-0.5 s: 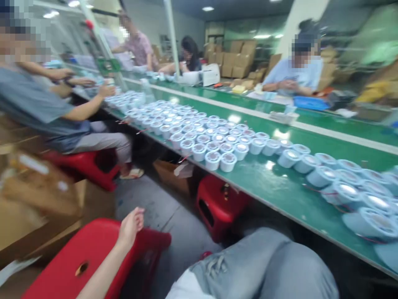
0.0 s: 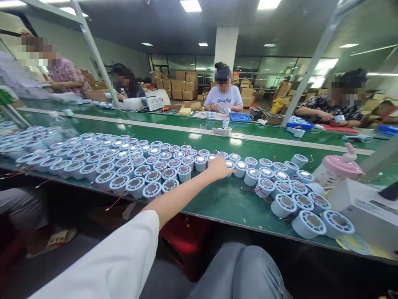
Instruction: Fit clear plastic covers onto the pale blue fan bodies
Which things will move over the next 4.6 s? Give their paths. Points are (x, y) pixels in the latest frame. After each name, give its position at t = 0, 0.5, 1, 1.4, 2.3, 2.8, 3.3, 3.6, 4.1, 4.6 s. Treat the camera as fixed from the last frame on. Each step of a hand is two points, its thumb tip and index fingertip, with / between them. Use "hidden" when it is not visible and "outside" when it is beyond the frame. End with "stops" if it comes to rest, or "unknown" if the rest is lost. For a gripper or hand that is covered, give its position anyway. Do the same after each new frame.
pale blue fan body: (228, 168) (233, 208) (261, 288) (270, 285) outside outside outside outside outside outside
clear plastic cover: hidden hidden (286, 287) outside outside outside outside outside outside outside
left hand: (233, 164)/(227, 164) (238, 198)/(239, 204) (281, 291)/(282, 292) outside/(287, 275) outside/(302, 279) outside/(305, 285) outside/(309, 290) outside/(312, 295) outside/(302, 284) outside/(317, 292)

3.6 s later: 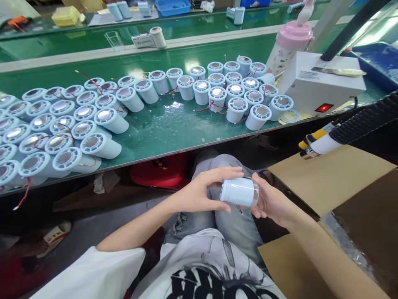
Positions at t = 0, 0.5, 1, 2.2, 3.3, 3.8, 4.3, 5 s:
pale blue fan body: (238, 192) (237, 189) (244, 197) (259, 188) (259, 181) (247, 177) (242, 196) (250, 195)
clear plastic cover: (245, 193) (242, 189) (248, 199) outside hidden hidden hidden hidden
clear plastic cover: hidden hidden hidden hidden (332, 244) (337, 215) (263, 182) (259, 197)
left hand: (233, 217)/(246, 176) (236, 207)/(240, 172) (233, 223)/(248, 173) (269, 181)/(268, 185) (269, 171)/(264, 172) (254, 164)/(253, 170) (256, 186)/(254, 192) (251, 216)/(260, 181)
right hand: (248, 171)/(239, 194) (249, 206)/(243, 179) (253, 212)/(262, 185) outside (329, 240)/(330, 237) (341, 209)/(335, 217) (266, 196)/(250, 180) (269, 183)/(269, 196)

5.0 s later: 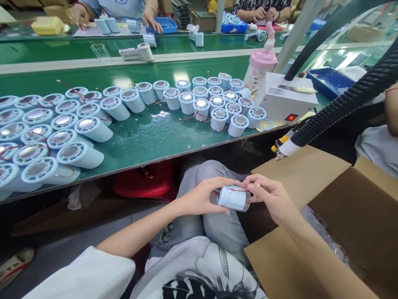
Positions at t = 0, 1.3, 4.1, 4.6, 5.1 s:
pale blue fan body: (94, 130) (94, 130) (94, 130) (85, 140) (150, 156)
left hand: (233, 217)/(241, 184) (229, 228)/(244, 184) (108, 89)/(97, 84) (114, 144)/(103, 129) (153, 139)/(160, 150)
right hand: (248, 185)/(249, 197) (250, 201)/(244, 192) unknown

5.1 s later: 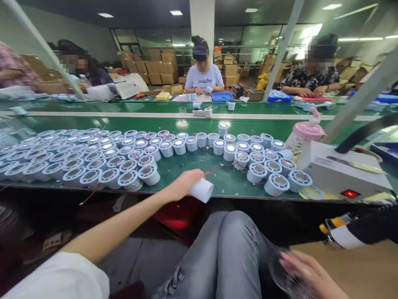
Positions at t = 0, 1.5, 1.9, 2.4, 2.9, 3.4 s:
pale blue fan body: (201, 189) (266, 251) (270, 259) (269, 262) (270, 263) (272, 266)
clear plastic cover: hidden (276, 257) (279, 263) (278, 266) (279, 267) (282, 271)
left hand: (204, 175)/(204, 184) (267, 271)/(274, 234) (267, 288)/(281, 240) (263, 287)/(282, 241) (261, 290)/(284, 244) (263, 288)/(283, 250)

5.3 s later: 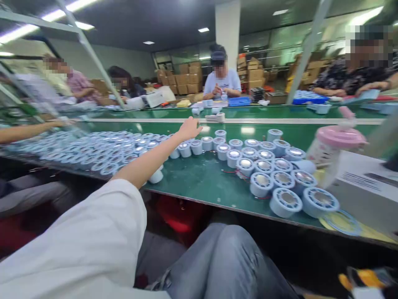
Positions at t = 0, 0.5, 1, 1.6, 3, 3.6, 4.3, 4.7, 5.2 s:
pale blue fan body: (155, 174) (148, 179) (184, 209) (232, 266) outside outside outside outside outside
clear plastic cover: hidden hidden outside (258, 292) outside outside outside outside outside
left hand: (193, 136)/(192, 132) (163, 183)/(169, 176) (200, 196)/(207, 200) (248, 286)/(255, 262) outside outside/(330, 298) outside outside outside

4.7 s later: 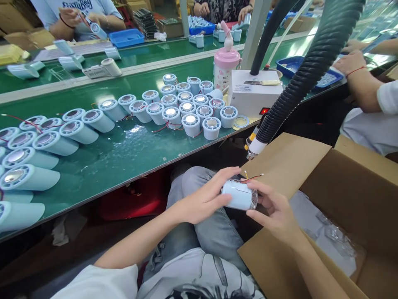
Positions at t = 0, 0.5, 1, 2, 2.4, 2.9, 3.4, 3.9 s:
pale blue fan body: (237, 195) (236, 196) (250, 166) (236, 200) (235, 203) (235, 209) stops
clear plastic cover: (245, 197) (245, 198) (261, 171) (245, 202) (243, 205) (243, 210) (243, 213) (243, 210)
left hand: (236, 197)/(243, 171) (233, 215)/(238, 177) (252, 162)/(250, 156) (232, 221)/(244, 181) (230, 232)/(244, 183) (231, 237)/(246, 191) (230, 239)/(245, 193) (234, 233)/(243, 192)
right hand: (248, 210)/(247, 188) (249, 213)/(248, 191) (259, 176)/(262, 164) (247, 221)/(249, 198) (247, 220)/(248, 194) (252, 207)/(247, 198) (249, 190)/(240, 212) (258, 190)/(236, 222)

